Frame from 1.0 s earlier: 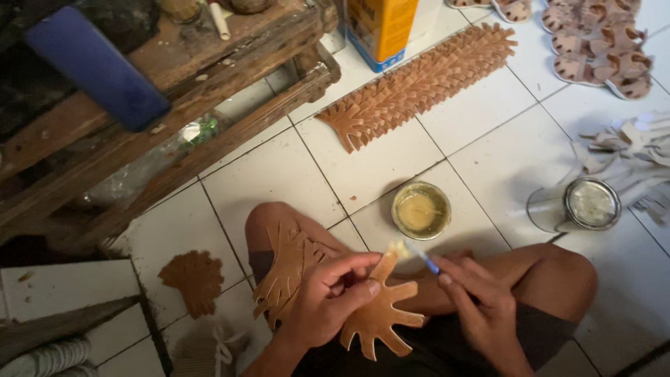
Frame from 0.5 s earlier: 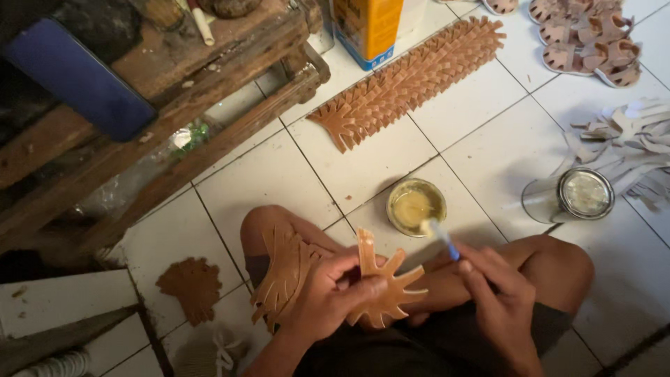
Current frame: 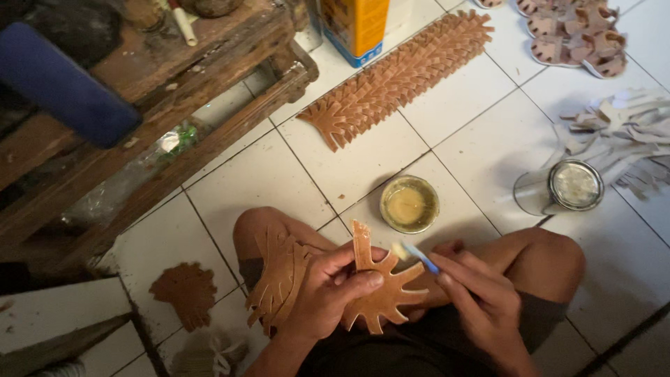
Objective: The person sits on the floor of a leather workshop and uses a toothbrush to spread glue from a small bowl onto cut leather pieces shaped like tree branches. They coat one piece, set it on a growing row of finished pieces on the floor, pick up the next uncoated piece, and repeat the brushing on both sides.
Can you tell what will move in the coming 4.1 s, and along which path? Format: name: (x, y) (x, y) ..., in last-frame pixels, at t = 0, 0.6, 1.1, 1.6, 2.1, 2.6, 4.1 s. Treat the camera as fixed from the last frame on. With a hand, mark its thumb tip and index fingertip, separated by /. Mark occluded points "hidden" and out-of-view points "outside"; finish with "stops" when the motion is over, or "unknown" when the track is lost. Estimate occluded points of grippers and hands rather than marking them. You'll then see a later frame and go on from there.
tan branch-shaped leather piece: (378, 291) (363, 280) (369, 279) (355, 255) (358, 253) (352, 247) (349, 220)
blue toothbrush: (425, 261) (440, 262) (433, 235) (430, 236) (426, 250) (445, 220) (433, 224)
left hand: (375, 279)/(384, 258) (374, 274)/(381, 258) (373, 272)/(381, 256) (380, 260)/(379, 234) (374, 253)/(381, 232) (365, 247)/(371, 224) (363, 222)/(359, 200)
right hand: (447, 275)/(439, 254) (457, 278)/(450, 255) (456, 258)/(449, 240) (431, 263)/(424, 249) (446, 265)/(440, 243) (454, 242)/(449, 224) (446, 247)/(445, 228)

